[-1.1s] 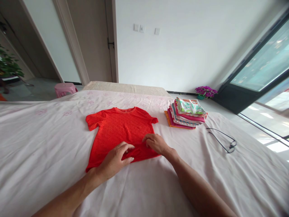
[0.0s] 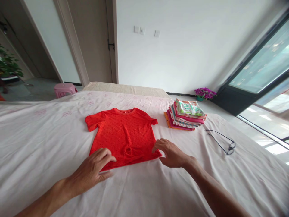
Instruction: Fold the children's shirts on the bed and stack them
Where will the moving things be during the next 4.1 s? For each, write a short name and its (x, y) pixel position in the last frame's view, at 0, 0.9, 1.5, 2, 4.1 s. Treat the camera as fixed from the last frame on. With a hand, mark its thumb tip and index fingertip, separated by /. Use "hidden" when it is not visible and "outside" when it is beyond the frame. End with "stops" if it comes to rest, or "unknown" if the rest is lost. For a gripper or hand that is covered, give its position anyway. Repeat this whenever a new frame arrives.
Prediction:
red children's T-shirt: (124, 135) (123, 141) stops
left hand: (111, 170)/(115, 163) (113, 125)/(115, 123) (119, 117)/(115, 111) (117, 125)/(114, 117) (91, 119)/(87, 122)
right hand: (164, 157)/(154, 155) (141, 124)/(138, 119) (134, 117)/(136, 111) (126, 126)/(129, 118) (142, 117)/(140, 116)

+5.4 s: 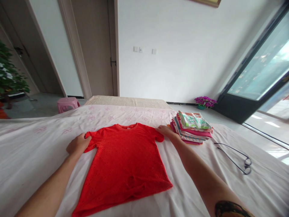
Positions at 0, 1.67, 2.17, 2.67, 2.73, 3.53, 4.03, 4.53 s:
red children's T-shirt: (126, 160) (125, 161) (126, 160) (125, 161) (124, 161) (135, 156) stops
left hand: (91, 136)/(87, 141) (90, 136)/(87, 141) (96, 132)/(95, 134) (114, 144)/(114, 139) (109, 148)/(107, 143) (123, 179)/(128, 169) (130, 170)/(135, 165) (126, 133)/(124, 127)
right hand: (156, 130)/(158, 132) (157, 137)/(158, 130) (143, 134)/(140, 131) unknown

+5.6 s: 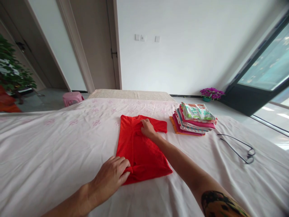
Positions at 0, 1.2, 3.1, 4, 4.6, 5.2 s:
red children's T-shirt: (140, 146) (139, 151) (137, 148) (130, 147) (132, 147) (133, 148)
left hand: (127, 172)/(127, 174) (130, 125)/(129, 119) (134, 128)/(131, 122) unknown
right hand: (143, 127)/(140, 121) (130, 141)/(130, 129) (152, 136)/(152, 129) (141, 167)/(134, 155) (142, 137)/(138, 129) (134, 131)/(134, 123)

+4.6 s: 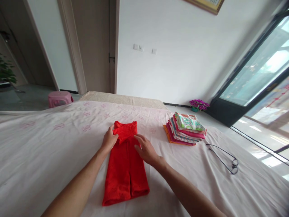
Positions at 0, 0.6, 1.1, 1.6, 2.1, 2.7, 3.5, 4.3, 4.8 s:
left hand: (117, 134)/(114, 125) (124, 138)/(124, 131) (123, 159)/(127, 145) (107, 200)/(121, 182) (102, 196)/(113, 194) (103, 192)/(112, 191) (116, 159)/(112, 161) (110, 176)/(121, 166) (110, 167)/(113, 166)
right hand: (137, 146)/(133, 137) (129, 139)/(129, 130) (130, 158)/(128, 143) (140, 178)/(134, 162) (148, 187)/(139, 184) (145, 182)/(138, 180) (141, 157)/(139, 159) (143, 176)/(137, 164) (142, 187)/(136, 171)

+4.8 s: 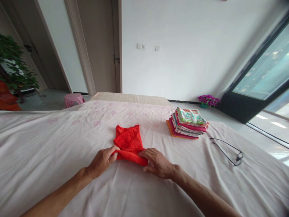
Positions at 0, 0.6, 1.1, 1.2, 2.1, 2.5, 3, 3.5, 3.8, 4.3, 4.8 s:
red children's T-shirt: (129, 146) (128, 141) (129, 133) (129, 134) (129, 134) (129, 134) (129, 134) (129, 134) (129, 134) (129, 134) (131, 133)
left hand: (117, 152)/(120, 153) (118, 153)/(118, 145) unknown
right hand: (143, 169)/(139, 157) (141, 140)/(140, 144) (139, 125)/(138, 128) (139, 125)/(139, 126) (132, 131)/(133, 125) (142, 131)/(140, 126) (143, 129)/(141, 128) (147, 130)/(145, 132) (144, 131)/(145, 138) (142, 133)/(142, 138) (137, 132)/(137, 125)

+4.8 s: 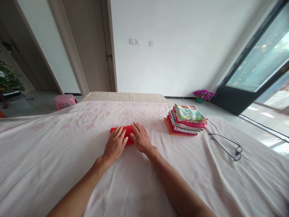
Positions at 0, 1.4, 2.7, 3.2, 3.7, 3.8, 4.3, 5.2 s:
red children's T-shirt: (127, 135) (135, 142) (192, 107) (192, 111) stops
left hand: (125, 138)/(125, 131) (114, 141)/(116, 132) (107, 141)/(109, 138) (108, 141)/(110, 137) (109, 141)/(111, 139) (110, 142)/(111, 139) (110, 142)/(112, 139) (110, 156)/(114, 145)
right hand: (133, 134)/(133, 126) (141, 137)/(139, 135) (199, 104)/(196, 103) (200, 117)/(200, 116) (184, 102)/(182, 101) (182, 106)/(181, 106) (181, 108)/(180, 109) (153, 149)/(153, 141)

